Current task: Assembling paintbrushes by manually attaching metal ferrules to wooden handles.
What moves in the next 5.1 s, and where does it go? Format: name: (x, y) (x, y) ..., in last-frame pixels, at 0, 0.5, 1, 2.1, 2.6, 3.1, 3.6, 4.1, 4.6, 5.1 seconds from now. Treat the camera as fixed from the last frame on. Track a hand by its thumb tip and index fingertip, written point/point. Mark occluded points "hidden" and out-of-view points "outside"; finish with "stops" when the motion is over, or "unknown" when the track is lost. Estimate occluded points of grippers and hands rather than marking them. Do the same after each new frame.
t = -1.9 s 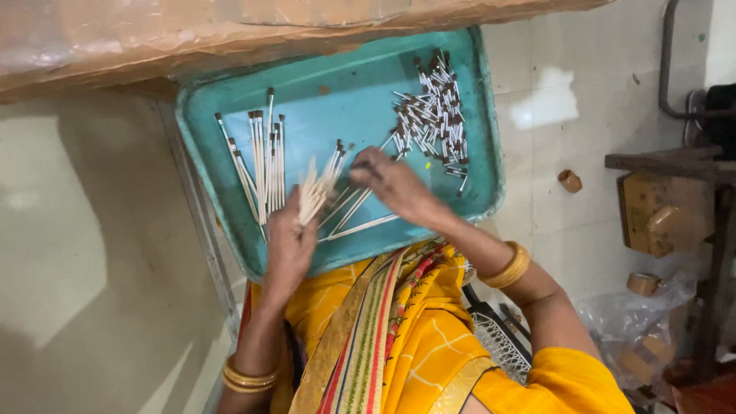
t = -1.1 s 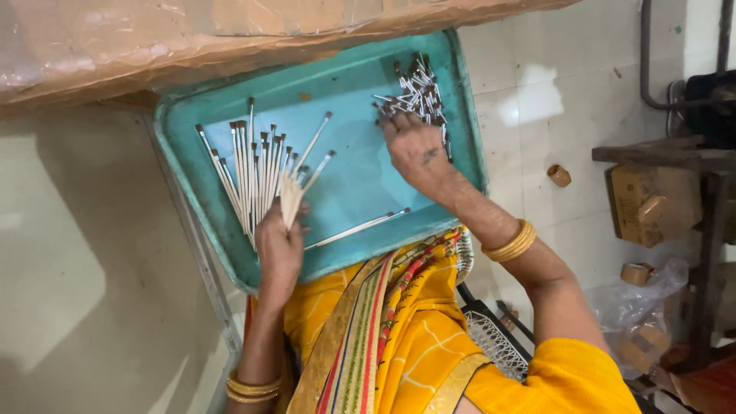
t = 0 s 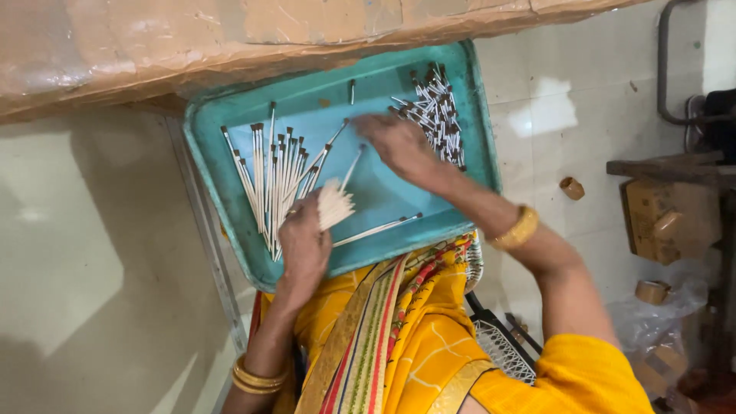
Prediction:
bunch of wooden handles: (331, 207) (302, 208) (315, 208) (325, 205) (340, 219) (338, 207) (303, 198) (320, 202) (333, 205) (311, 210)
wooden paintbrush: hidden (330, 190) (356, 194) hidden hidden hidden hidden hidden hidden hidden
wooden paintbrush: hidden hidden hidden hidden hidden hidden hidden (355, 189) (363, 192) (330, 182)
left hand: (322, 220)/(321, 190) (327, 209)/(330, 191) (348, 210)/(353, 198) (347, 212)/(355, 198) (330, 222)/(336, 204) (345, 222)/(348, 211) (310, 212)/(312, 200) (343, 205)/(351, 192) (354, 212)/(358, 199) (322, 223)/(325, 215)
right hand: (373, 137)/(357, 127) (357, 122)/(362, 117) (370, 165)/(373, 167) (384, 155)/(383, 158) (369, 169)/(371, 169) (405, 125)/(401, 111) (405, 119)/(397, 105) (387, 139)/(388, 132) (381, 165)/(382, 167) (411, 132)/(404, 117)

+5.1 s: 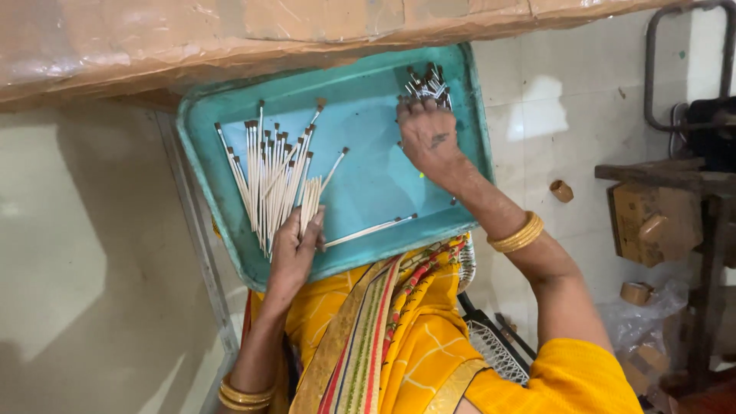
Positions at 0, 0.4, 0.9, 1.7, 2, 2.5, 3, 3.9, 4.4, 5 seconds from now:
bunch of wooden handles: (309, 205) (324, 203) (336, 203) (318, 205) (324, 203) (295, 208) (325, 205) (309, 206) (324, 204) (340, 205)
wooden paintbrush: hidden (358, 188) (363, 195) (372, 205) stops
wooden paintbrush: hidden hidden hidden (356, 194) (360, 195) (322, 189) hidden hidden hidden hidden
wooden paintbrush: hidden hidden hidden hidden hidden hidden (361, 192) (356, 176) stops
wooden paintbrush: hidden hidden hidden hidden hidden hidden hidden hidden (350, 194) (363, 180)
left hand: (321, 218)/(323, 209) (347, 207)/(357, 194) (350, 208)/(354, 199) (340, 211)/(350, 194) (354, 212)/(357, 199) (310, 223)/(313, 209) (346, 212)/(356, 200) (319, 220)/(324, 211) (344, 210)/(357, 195) (336, 215)/(338, 198)
right hand: (411, 127)/(404, 113) (385, 146)/(384, 145) (378, 169)/(379, 174) (380, 156)/(381, 156) (377, 167)/(383, 169) (407, 162)/(407, 153) (382, 161)/(381, 162) (406, 113)/(403, 103) (385, 147)/(384, 146) (374, 159)/(376, 157)

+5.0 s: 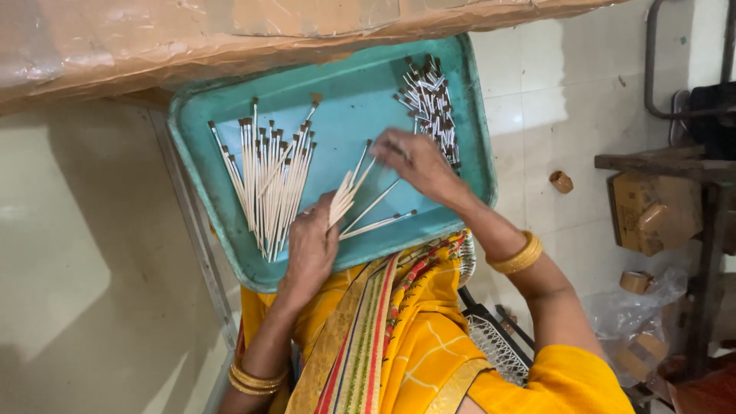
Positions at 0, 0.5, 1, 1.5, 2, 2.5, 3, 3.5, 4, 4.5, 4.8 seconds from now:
bunch of wooden handles: (340, 202) (312, 207) (323, 202) (331, 209) (344, 203) (292, 197) (320, 194) (321, 203) (251, 205) (240, 202) (245, 195)
wooden paintbrush: hidden hidden (366, 192) (365, 174) (389, 179) hidden hidden hidden hidden hidden hidden
wooden paintbrush: hidden hidden hidden hidden hidden hidden (348, 179) (365, 194) hidden hidden hidden
left hand: (336, 213)/(338, 195) (331, 209)/(334, 190) (352, 211)/(356, 198) (325, 214)/(329, 194) (348, 214)/(357, 203) (296, 218)/(301, 202) (336, 200)/(341, 180) (352, 211)/(359, 199) (267, 206)/(271, 187) (257, 203)/(261, 186) (247, 204)/(247, 177)
right hand: (374, 155)/(376, 154) (385, 126)/(390, 120) (385, 161)/(390, 162) (393, 130)/(396, 122) (407, 102)/(403, 95) (387, 90)/(382, 82) (378, 128)/(379, 129) (385, 165)/(389, 165) (320, 209)/(323, 198) (338, 206)/(331, 199) (334, 205)/(308, 191)

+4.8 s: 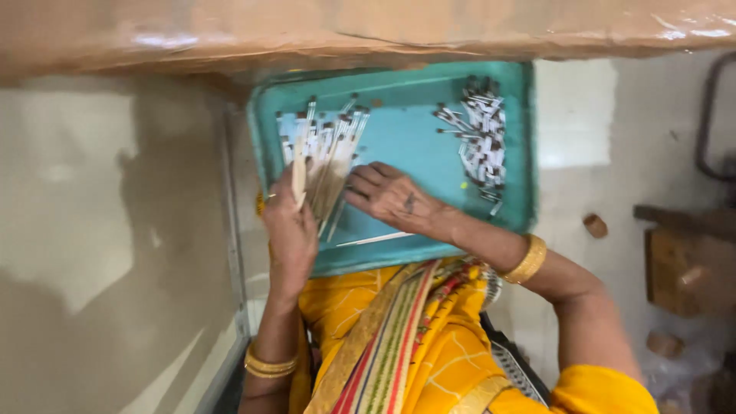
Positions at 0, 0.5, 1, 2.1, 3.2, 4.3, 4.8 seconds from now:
bunch of wooden handles: (299, 178) (347, 197) (376, 188) (338, 194) (322, 199) (376, 197) (375, 200)
wooden paintbrush: hidden hidden (432, 178) (431, 155) stops
wooden paintbrush: hidden hidden hidden hidden hidden (417, 195) (402, 198)
left hand: (300, 187)/(303, 162) (356, 211)/(361, 209) (393, 196)/(402, 183) (347, 204)/(356, 195) (339, 210)/(341, 194) (397, 208)/(405, 201) (383, 212)/(390, 200)
right hand: (374, 202)/(353, 185) (460, 125)/(452, 113) (442, 137)/(443, 132) (419, 108)/(419, 97) (451, 130)/(449, 119) (448, 160)/(446, 163) (420, 172)/(420, 177)

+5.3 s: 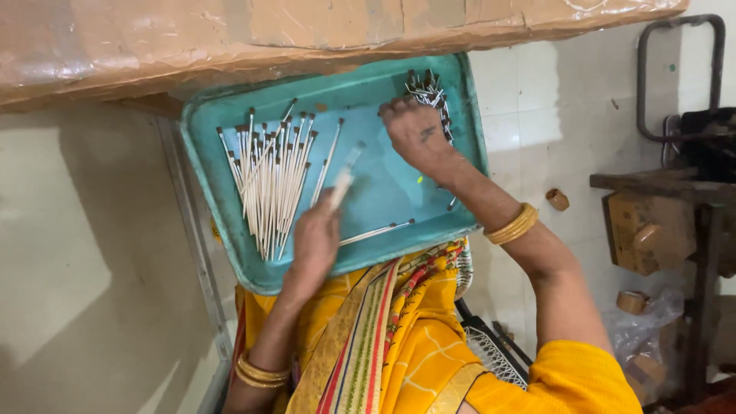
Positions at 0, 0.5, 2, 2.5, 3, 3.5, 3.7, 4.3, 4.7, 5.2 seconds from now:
bunch of wooden handles: (340, 191) (322, 204) (328, 204) (348, 215) (336, 210) (342, 214) (343, 215) (313, 208) (324, 203) (301, 201)
wooden paintbrush: hidden (344, 191) (380, 214) (380, 214) hidden hidden hidden hidden hidden hidden
wooden paintbrush: hidden hidden (357, 196) (362, 201) (376, 200) hidden hidden hidden hidden hidden
wooden paintbrush: hidden hidden hidden hidden (350, 203) (367, 205) (366, 206) (386, 184) stops
left hand: (335, 211)/(338, 189) (338, 205)/(349, 187) (343, 211)/(359, 199) (343, 223)/(348, 209) (341, 221)/(348, 209) (355, 223)/(359, 218) (353, 223)/(362, 220) (326, 218)/(334, 214) (325, 219)/(336, 214) (309, 209)/(306, 190)
right hand: (398, 123)/(390, 114) (384, 153)/(385, 151) (384, 153)/(383, 156) (376, 175)/(375, 182) (383, 147)/(386, 142) (388, 169)/(390, 172) (392, 166)/(392, 170) (403, 123)/(408, 118) (419, 119)/(416, 103) (409, 97)/(411, 77)

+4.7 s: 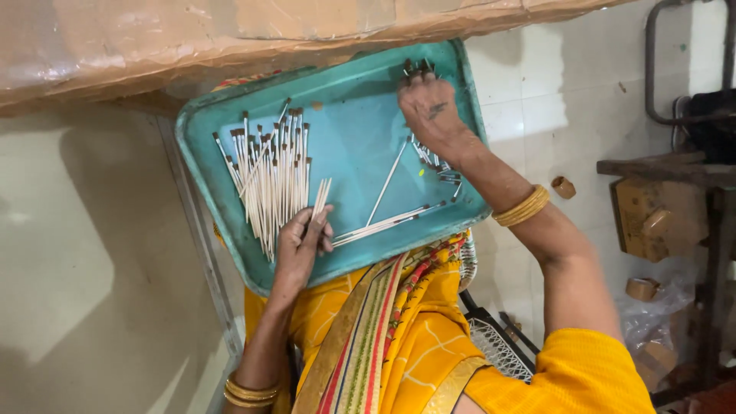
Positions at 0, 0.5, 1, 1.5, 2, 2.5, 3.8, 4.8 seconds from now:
bunch of wooden handles: (320, 201) (297, 200) (326, 201) (328, 194) (333, 186) (333, 193) (302, 184) hidden
wooden paintbrush: hidden hidden hidden hidden (339, 180) (352, 189) hidden hidden
left hand: (322, 217)/(333, 211) (305, 208)/(301, 189) (334, 207)/(347, 197) (329, 204)/(333, 198) (330, 200)/(336, 181) (335, 203)/(350, 192) (305, 200)/(311, 178) (344, 208)/(365, 232)
right hand: (414, 112)/(410, 96) (403, 91)/(404, 70) (377, 151)/(376, 153) (371, 143)/(374, 139) (371, 125)/(373, 120) (378, 140)/(380, 151) (410, 100)/(408, 98) (383, 146)/(382, 146)

